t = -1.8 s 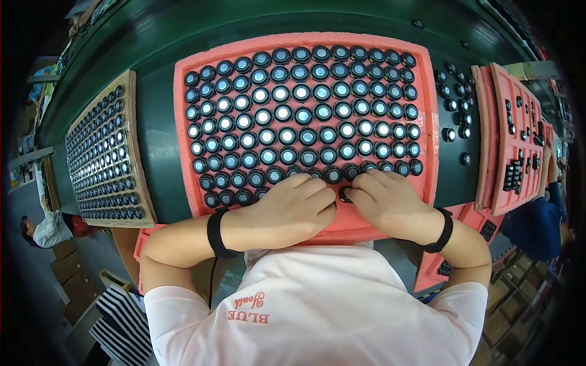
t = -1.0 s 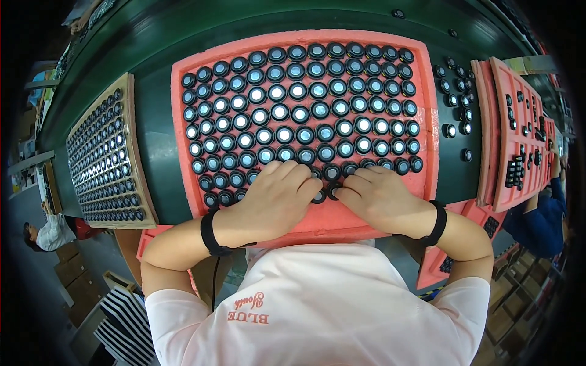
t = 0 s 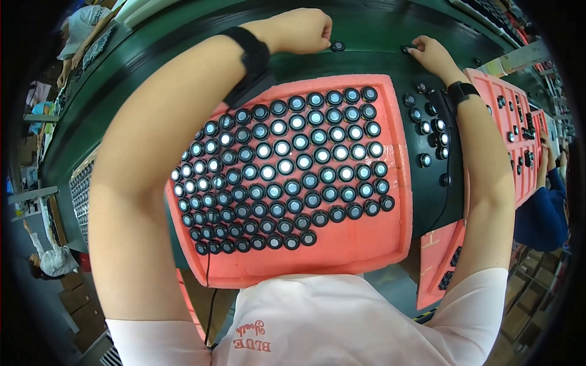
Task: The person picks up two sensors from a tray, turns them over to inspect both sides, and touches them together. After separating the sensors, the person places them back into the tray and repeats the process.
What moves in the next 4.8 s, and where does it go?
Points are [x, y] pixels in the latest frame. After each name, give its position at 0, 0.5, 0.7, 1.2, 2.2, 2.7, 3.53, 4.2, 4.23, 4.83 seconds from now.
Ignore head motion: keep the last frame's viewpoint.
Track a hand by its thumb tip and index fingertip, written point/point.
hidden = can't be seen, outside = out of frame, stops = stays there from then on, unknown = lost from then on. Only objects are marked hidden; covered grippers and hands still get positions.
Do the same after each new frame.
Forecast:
round black sensor: [337, 46] [335, 48] [316, 50] [303, 43] [262, 217] [259, 216] [263, 220] [256, 221] [254, 223] [265, 220]
round black sensor: [407, 49] [404, 41] [392, 36] [366, 264] [257, 219] [243, 213] [253, 220] [283, 204] [291, 201] [310, 203]
left hand: [327, 46]/[321, 40] [330, 49]/[326, 47] [314, 49]/[308, 44] [304, 39]/[297, 30] [276, 225]/[275, 206] [274, 230]/[265, 201] [273, 225]/[273, 200] [270, 225]/[263, 210] [267, 225]/[259, 213] [274, 228]/[265, 206]
right hand: [411, 48]/[417, 45] [393, 43]/[398, 35] [391, 40]/[389, 33] [392, 231]/[385, 182] [301, 224]/[297, 205] [302, 224]/[299, 201] [301, 226]/[294, 206] [306, 216]/[298, 197] [305, 215]/[296, 196] [310, 212]/[305, 189]

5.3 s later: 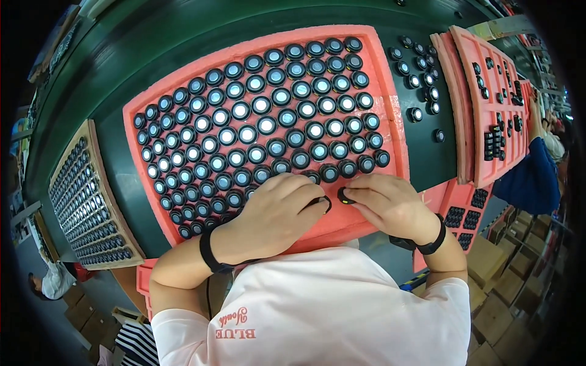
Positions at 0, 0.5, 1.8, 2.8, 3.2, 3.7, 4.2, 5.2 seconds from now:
round black sensor: [324, 203] [326, 206] [298, 207] stops
round black sensor: [400, 2] hidden outside [267, 192] [266, 189] [264, 194] [269, 187] [270, 189]
left hand: [312, 215]/[324, 204] [317, 214]/[326, 197] [231, 202]/[222, 186] [243, 197]/[232, 180] [285, 205]/[266, 164] [277, 207]/[269, 165] [278, 199]/[270, 163] [278, 198]/[273, 164]
right hand: [358, 206]/[350, 193] [359, 207]/[348, 197] outside [284, 192]/[277, 173] [291, 189]/[271, 178] [298, 180]/[276, 159] [293, 199]/[282, 171] [296, 179]/[292, 154]

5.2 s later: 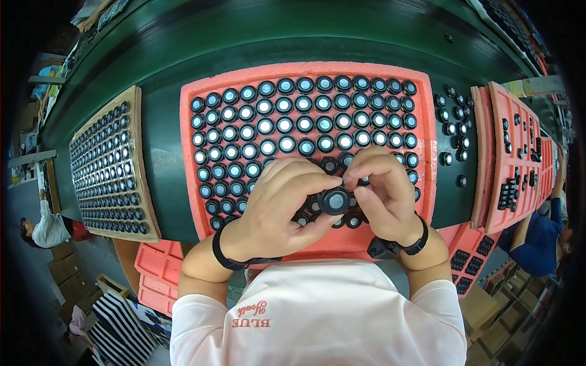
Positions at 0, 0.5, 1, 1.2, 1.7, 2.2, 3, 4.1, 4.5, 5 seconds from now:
round black sensor: [335, 200] [357, 198] [390, 222] [391, 218] [387, 213] [402, 235] stops
round black sensor: [449, 38] [449, 38] [449, 38] [449, 38] [449, 38] [449, 38] [450, 29] [338, 190] [334, 189] [339, 184]
right hand: [347, 197]/[353, 175] [348, 205]/[355, 179] [390, 230]/[394, 216] [393, 226]/[399, 212] [390, 223]/[397, 209] [441, 65]/[445, 59] [410, 42]/[409, 32] [336, 195]/[337, 187] [344, 188]/[343, 173] [340, 197]/[337, 175]

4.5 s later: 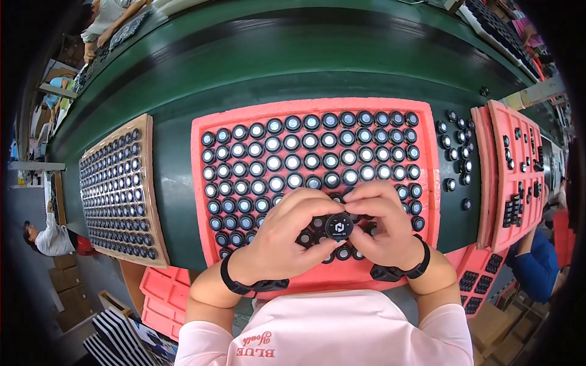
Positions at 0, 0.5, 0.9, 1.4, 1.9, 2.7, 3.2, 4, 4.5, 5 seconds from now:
round black sensor: [339, 226] [343, 221] [338, 225] [339, 221] [364, 216] [411, 250] [406, 240] [404, 214] stops
round black sensor: [483, 91] [483, 91] [483, 91] [483, 91] [483, 91] [483, 91] [483, 91] [483, 91] [483, 91] [427, 77]
pink foam tray of sensors: [315, 189] [315, 189] [315, 189] [315, 189] [315, 189] [315, 189] [315, 189] [315, 171] [316, 165] [313, 172]
left hand: [334, 240]/[342, 207] [335, 238]/[340, 205] [338, 239]/[338, 207] [331, 230]/[337, 203] [327, 232]/[331, 204] [266, 257]/[262, 244] [214, 278]/[203, 267] [229, 261]/[209, 243] [226, 254]/[206, 235] [192, 253]/[178, 227]
right hand: [349, 223]/[348, 209] [345, 231]/[342, 210] [348, 222]/[340, 218] [342, 232]/[347, 202] [357, 217]/[357, 196] [407, 251]/[414, 240] [405, 245]/[415, 233] [421, 235]/[433, 215] [443, 188]/[447, 175] [420, 79]/[422, 73]

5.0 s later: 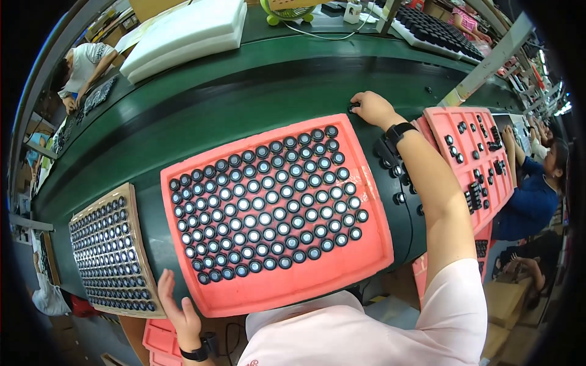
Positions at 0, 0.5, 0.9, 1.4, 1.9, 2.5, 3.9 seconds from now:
round black sensor: [353, 107] [351, 103] [344, 104] [344, 104] [286, 245] [280, 247] [275, 253]
left hand: [183, 296]/[168, 277] [218, 273]/[200, 245] [236, 268]/[224, 241] [232, 276]/[221, 257] [245, 252]/[243, 232] [284, 261]/[273, 233] [286, 265]/[273, 240]
right hand: [354, 108]/[355, 101] [356, 109]/[361, 105] [362, 114]/[366, 108] [342, 105]/[340, 100] [285, 257]/[274, 232] [286, 253]/[278, 242] [288, 244]/[279, 238]

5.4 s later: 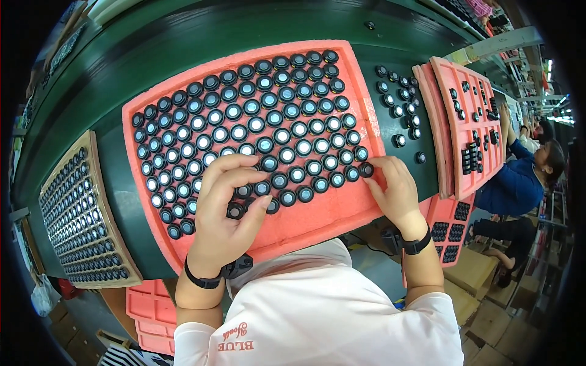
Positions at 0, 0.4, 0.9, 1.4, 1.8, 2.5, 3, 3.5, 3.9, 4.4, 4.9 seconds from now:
round black sensor: [370, 26] [370, 26] [355, 20] [278, 157] [274, 197] [243, 210] [190, 172] [164, 177] [202, 195] [239, 179] [241, 174]
round black sensor: [420, 157] [420, 157] [420, 157] [420, 157] [420, 157] [426, 162] [315, 176] [256, 168] [262, 179] [285, 181] [278, 172]
left hand: [263, 199]/[260, 177] [262, 198]/[259, 179] [258, 190]/[255, 170] [276, 206]/[271, 175] [265, 201]/[264, 182] [244, 196]/[242, 181] [205, 179]/[204, 164] [177, 176]/[175, 160] [217, 191]/[208, 177] [253, 199]/[247, 176] [251, 203]/[236, 168]
right hand: [373, 181]/[375, 162] [384, 110]/[386, 94] [355, 26]/[362, 18] [308, 184]/[288, 172] [346, 180]/[344, 159] [419, 165]/[421, 153] [306, 199]/[313, 169] [255, 186]/[255, 166] [262, 191]/[259, 173] [279, 201]/[274, 176] [280, 195]/[286, 161]

